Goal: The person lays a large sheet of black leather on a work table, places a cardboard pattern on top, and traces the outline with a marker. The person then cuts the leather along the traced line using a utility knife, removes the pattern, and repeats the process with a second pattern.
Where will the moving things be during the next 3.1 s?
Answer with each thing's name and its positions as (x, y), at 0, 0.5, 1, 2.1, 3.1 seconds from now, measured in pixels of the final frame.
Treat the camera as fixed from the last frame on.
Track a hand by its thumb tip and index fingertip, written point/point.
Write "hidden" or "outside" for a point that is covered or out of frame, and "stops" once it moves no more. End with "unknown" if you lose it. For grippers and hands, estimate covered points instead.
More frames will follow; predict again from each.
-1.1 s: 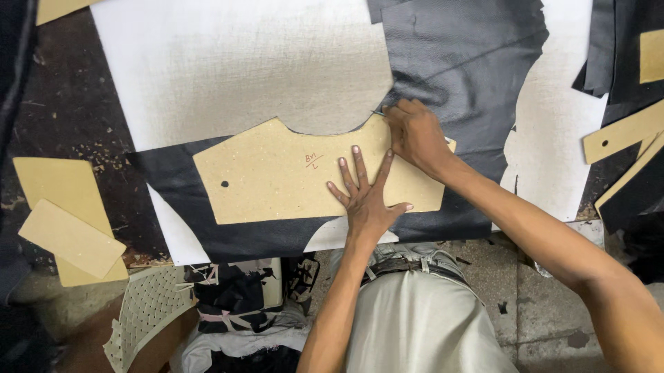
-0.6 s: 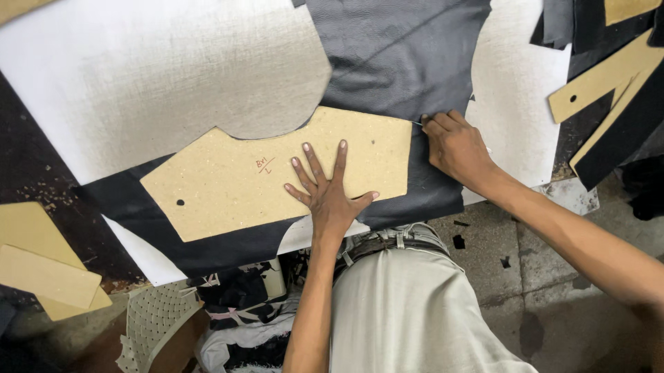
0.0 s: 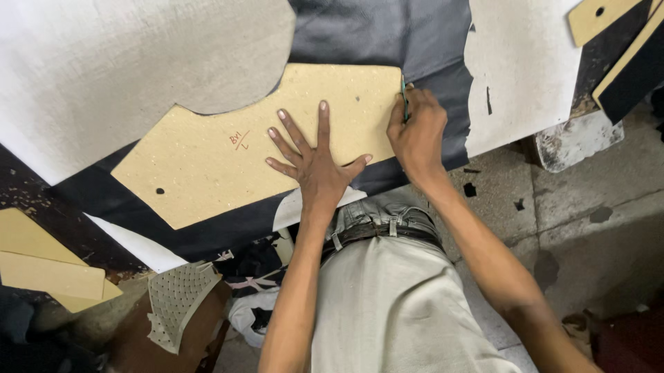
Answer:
green-handled cutting knife: (405, 102) (407, 167) (427, 175) (201, 220) (459, 139)
left hand: (373, 162)/(322, 106) (371, 166)/(319, 111) (255, 187)/(178, 173) (216, 173)/(198, 165) (241, 187)/(179, 176)
right hand: (402, 103)/(404, 96) (408, 179)/(409, 164) (416, 173)/(415, 160) (228, 230)/(196, 219) (449, 163)/(426, 139)

